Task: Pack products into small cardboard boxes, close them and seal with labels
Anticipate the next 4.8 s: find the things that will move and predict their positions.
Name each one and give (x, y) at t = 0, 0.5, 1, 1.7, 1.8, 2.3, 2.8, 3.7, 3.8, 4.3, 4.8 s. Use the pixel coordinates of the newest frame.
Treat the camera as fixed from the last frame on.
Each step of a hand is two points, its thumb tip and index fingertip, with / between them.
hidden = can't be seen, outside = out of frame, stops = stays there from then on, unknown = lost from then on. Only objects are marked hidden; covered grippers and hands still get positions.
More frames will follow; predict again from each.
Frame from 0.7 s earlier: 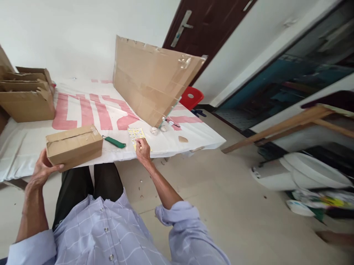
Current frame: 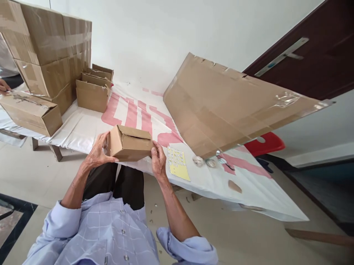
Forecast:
small cardboard box: (131, 144) (121, 149) (121, 146) (110, 140) (111, 140) (120, 150) stops
green utility knife: (162, 151) (162, 151) (162, 151) (162, 151) (162, 151) (162, 151) (162, 151) (159, 142) (159, 143) (156, 141) (173, 135)
left hand: (118, 162)/(111, 131) (107, 158)/(102, 130) (105, 153)/(98, 136) (85, 147)/(81, 125) (87, 147)/(82, 126) (105, 156)/(101, 134) (105, 154)/(104, 138) stops
right hand: (153, 148)/(151, 142) (139, 155)/(145, 144) (137, 156)/(145, 144) (132, 163)/(134, 151) (132, 161)/(135, 148) (144, 150)/(147, 140) (146, 148)/(144, 146) (159, 142)/(158, 148) (158, 143)/(158, 148) (151, 142)/(159, 146) (167, 138)/(167, 139)

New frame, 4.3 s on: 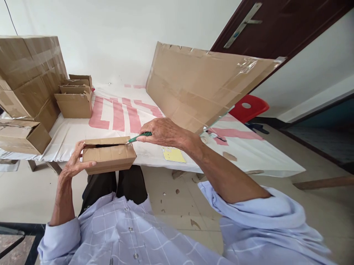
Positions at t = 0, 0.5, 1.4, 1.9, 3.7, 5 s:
green utility knife: (140, 136) (156, 126) (143, 136) hidden (144, 138) hidden
right hand: (134, 138)/(143, 140) (150, 130)/(152, 132) (139, 137)/(146, 142) unknown

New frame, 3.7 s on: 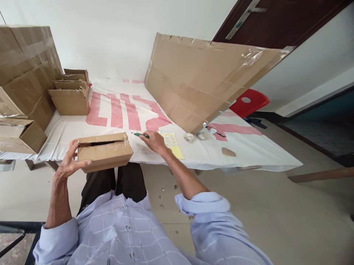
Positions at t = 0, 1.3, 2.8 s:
right hand: (139, 134)/(143, 139) (129, 143)/(129, 145) (131, 135)/(130, 131)

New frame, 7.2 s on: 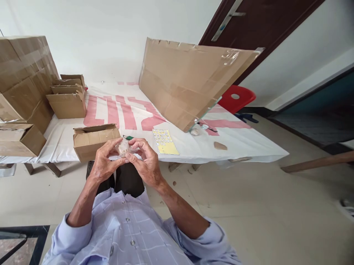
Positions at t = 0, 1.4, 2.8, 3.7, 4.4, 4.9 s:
crumpled ball of clear tape: (123, 147) (117, 155) (119, 155) (122, 156) (127, 155) (126, 156)
left hand: (130, 160)/(125, 140) (124, 163)/(120, 151) (122, 164)/(119, 147) (123, 155)/(128, 151) (132, 155)/(126, 137) (116, 155)/(124, 143)
right hand: (125, 154)/(132, 153) (119, 158)/(123, 160) (129, 148)/(127, 155) (120, 158)/(127, 155) (127, 152)/(129, 155) (133, 151)/(130, 154)

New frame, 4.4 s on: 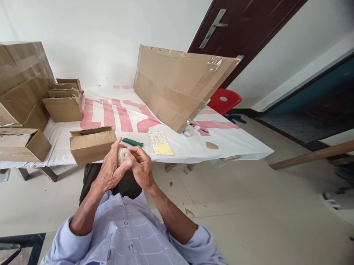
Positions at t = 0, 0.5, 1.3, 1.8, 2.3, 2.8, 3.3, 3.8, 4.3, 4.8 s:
crumpled ball of clear tape: (124, 156) (123, 157) (123, 157) (118, 157) (117, 160) (114, 160) (116, 164) (120, 162) (129, 159) (178, 132)
left hand: (128, 156)/(122, 139) (113, 156)/(121, 144) (121, 154)/(127, 148) (119, 153)/(122, 142) (116, 151)/(118, 159) (114, 146)/(122, 151) (113, 145)/(128, 156) (116, 144)/(130, 148) (126, 146)/(132, 148) (129, 160)/(129, 158)
right hand: (124, 153)/(125, 156) (130, 152)/(127, 155) (125, 154)/(127, 158) (120, 161)/(118, 157) (115, 166)/(113, 157) (113, 169)/(113, 155) (113, 170)/(112, 157) (114, 169)/(114, 154) (125, 166)/(126, 153) (174, 135)/(179, 131)

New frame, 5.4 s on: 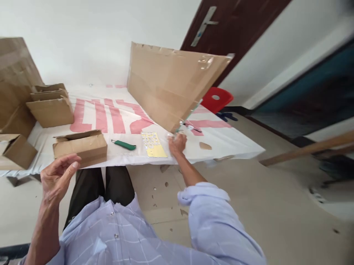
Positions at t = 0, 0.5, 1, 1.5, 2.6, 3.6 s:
small cardboard box: (81, 149) (79, 155) (80, 156) (80, 155) (86, 155) (85, 147)
green product can: hidden hidden (80, 154) (80, 154) (81, 155) (82, 120)
left hand: (76, 162)/(74, 158) (51, 149)/(58, 147) (62, 155)/(63, 145) (75, 159)/(69, 145) (74, 176)/(64, 151) (68, 157)/(58, 137)
right hand: (167, 136)/(170, 134) (102, 143)/(101, 140) (99, 162)/(100, 160) (88, 154)/(87, 157) (95, 154)/(86, 150) (93, 128)/(82, 106)

